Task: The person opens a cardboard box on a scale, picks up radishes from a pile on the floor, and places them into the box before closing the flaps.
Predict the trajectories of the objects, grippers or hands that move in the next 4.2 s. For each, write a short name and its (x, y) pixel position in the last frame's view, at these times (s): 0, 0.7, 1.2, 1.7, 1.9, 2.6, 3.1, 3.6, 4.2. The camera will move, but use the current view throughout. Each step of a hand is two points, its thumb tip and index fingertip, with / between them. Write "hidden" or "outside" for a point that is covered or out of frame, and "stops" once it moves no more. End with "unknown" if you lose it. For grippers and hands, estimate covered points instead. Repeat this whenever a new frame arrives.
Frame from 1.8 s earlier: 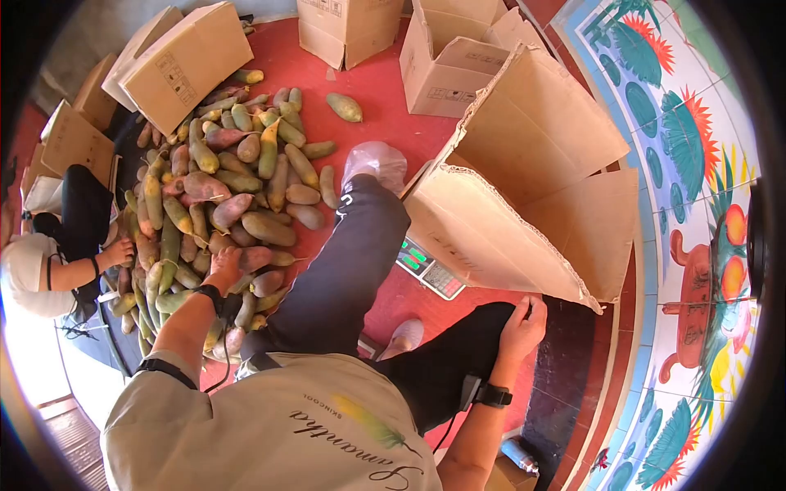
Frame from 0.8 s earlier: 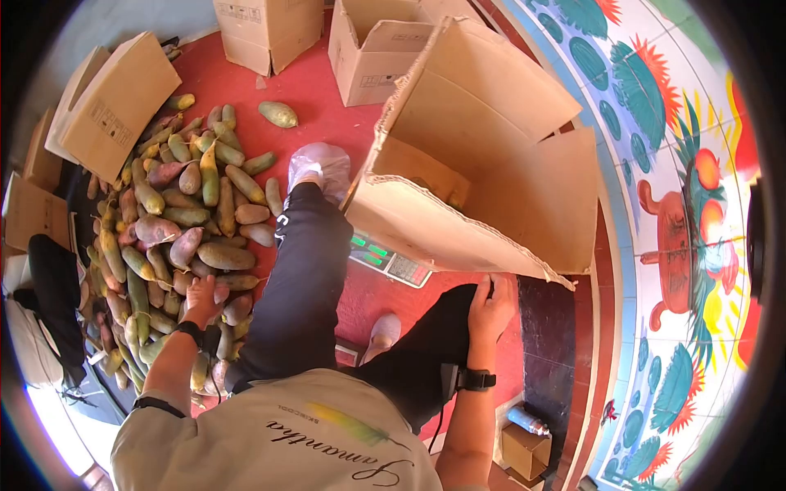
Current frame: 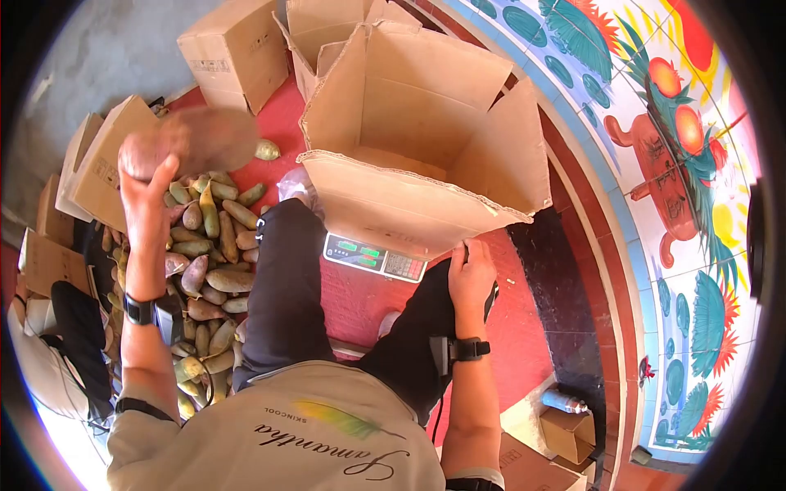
large reddish-brown radish: (196, 141) (401, 131) hidden hidden hidden hidden hidden hidden hidden
left hand: (175, 158)/(157, 135) (401, 147)/(395, 100) (396, 137)/(394, 133) (396, 135)/(396, 129) (352, 145)/(363, 129) (224, 291)/(223, 284) (213, 313)/(207, 304) (204, 314)/(193, 298) (205, 279)/(206, 260)

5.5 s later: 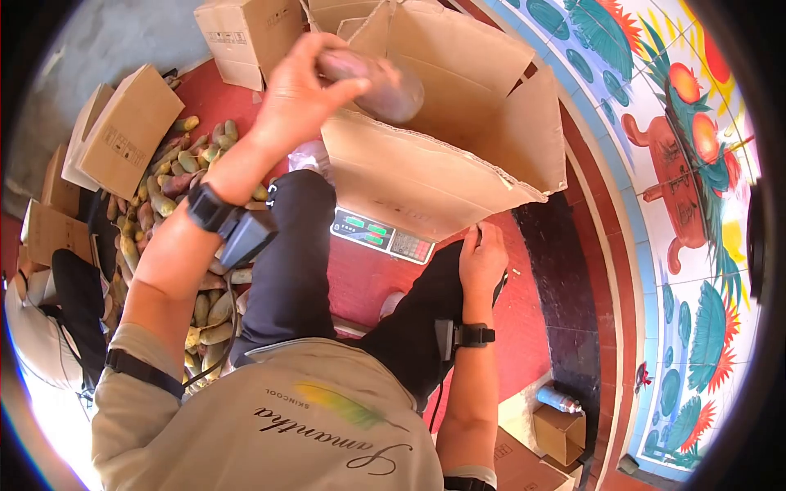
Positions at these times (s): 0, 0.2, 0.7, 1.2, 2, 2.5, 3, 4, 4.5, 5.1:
pink-purple radish: (375, 83) (394, 108) hidden hidden hidden hidden hidden hidden hidden hidden
yellow-green radish: (174, 263) (174, 263) (174, 263) (174, 263) (174, 263) (174, 263) (176, 266) (187, 250) (193, 131) (400, 104)
left hand: (359, 79)/(344, 49) (388, 93)/(384, 80) (362, 106)/(363, 95) (213, 202)/(210, 194) (207, 293)/(198, 278) (186, 287)/(180, 275) (179, 291)/(177, 289) (158, 243)/(161, 241) (166, 130)/(170, 136) (387, 71)/(396, 81)

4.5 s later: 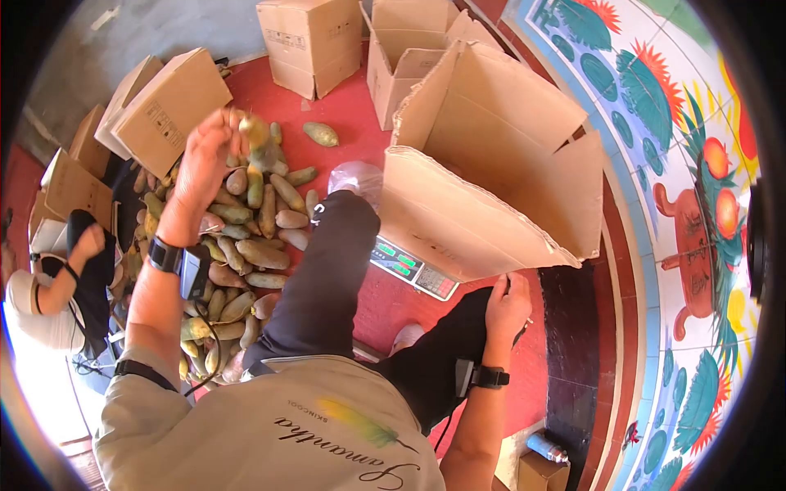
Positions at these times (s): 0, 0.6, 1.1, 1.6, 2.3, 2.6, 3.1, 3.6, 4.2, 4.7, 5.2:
yellow-green radish: (255, 135) (469, 157) hidden hidden hidden hidden hidden hidden hidden hidden hidden
plump green radish with yellow end: (179, 329) (179, 329) (179, 329) (179, 329) (179, 329) (184, 330) (183, 323) (247, 272) (273, 171) (538, 109) hidden
left hand: (229, 128)/(232, 135) (467, 125)/(473, 137) (423, 131)/(440, 137) (237, 257)/(236, 258) (225, 322)/(224, 318) (227, 332)/(225, 324) (213, 306)/(211, 310) (220, 268)/(225, 280) (224, 151)/(227, 175) (440, 15)/(458, 48) (499, 162)/(491, 170)

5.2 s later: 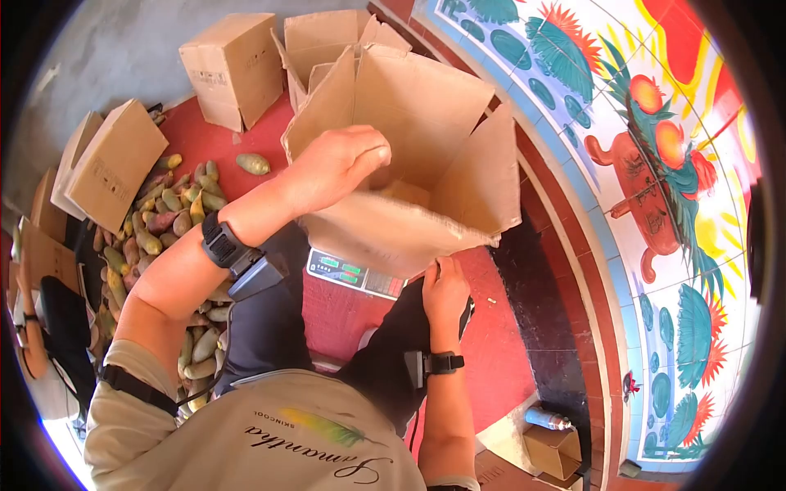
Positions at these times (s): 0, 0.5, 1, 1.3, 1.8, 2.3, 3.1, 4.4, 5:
olive-green radish: (187, 293) (187, 293) (187, 293) (187, 293) (191, 297) (177, 257) (336, 173) hidden hidden
left hand: (379, 153)/(377, 162) (235, 223)/(238, 220) (210, 323)/(211, 323) (206, 324)/(202, 324) (205, 315)/(207, 318) (159, 258)/(162, 263) (326, 151)/(327, 165) (191, 324)/(189, 320) (198, 320)/(192, 309)

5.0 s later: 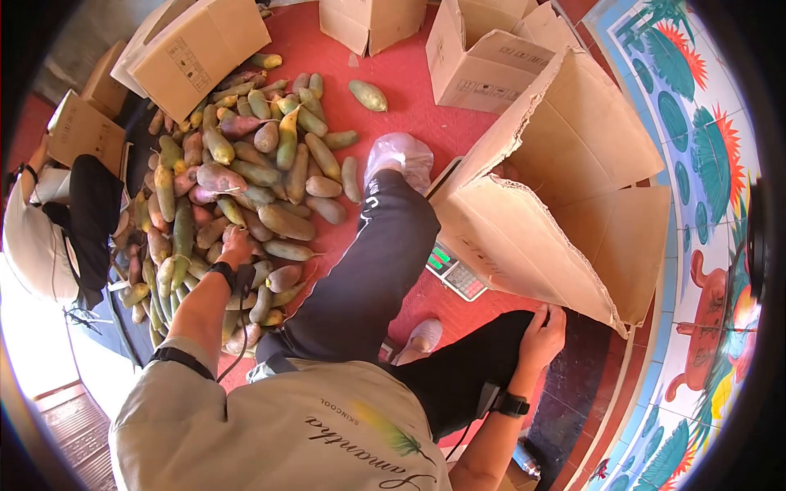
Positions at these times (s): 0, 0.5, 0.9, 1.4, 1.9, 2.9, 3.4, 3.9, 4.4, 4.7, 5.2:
small green radish: (231, 210) (229, 211) (227, 220) (254, 240) (290, 240) (596, 234) hidden hidden hidden hidden hidden
left hand: (251, 248)/(247, 232) (245, 230)/(237, 228) (232, 240)/(229, 240) (266, 270)/(257, 271) (266, 213)/(263, 220) (600, 205)/(580, 212) (548, 227)/(570, 224) (297, 226)/(299, 222) (269, 293)/(270, 280) (270, 297)/(271, 285) (276, 292)/(269, 276)

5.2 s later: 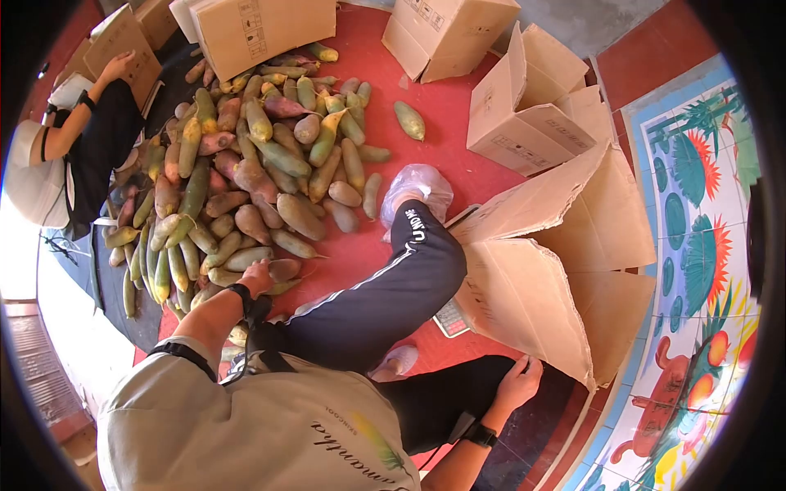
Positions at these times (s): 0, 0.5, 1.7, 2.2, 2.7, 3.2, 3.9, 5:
left hand: (270, 281)/(267, 264) (274, 283)/(268, 267) (291, 253)/(294, 243) (291, 239)/(288, 236) (249, 239)/(260, 221) (273, 249)/(265, 244) (236, 182)/(216, 166) (178, 225)/(178, 213)

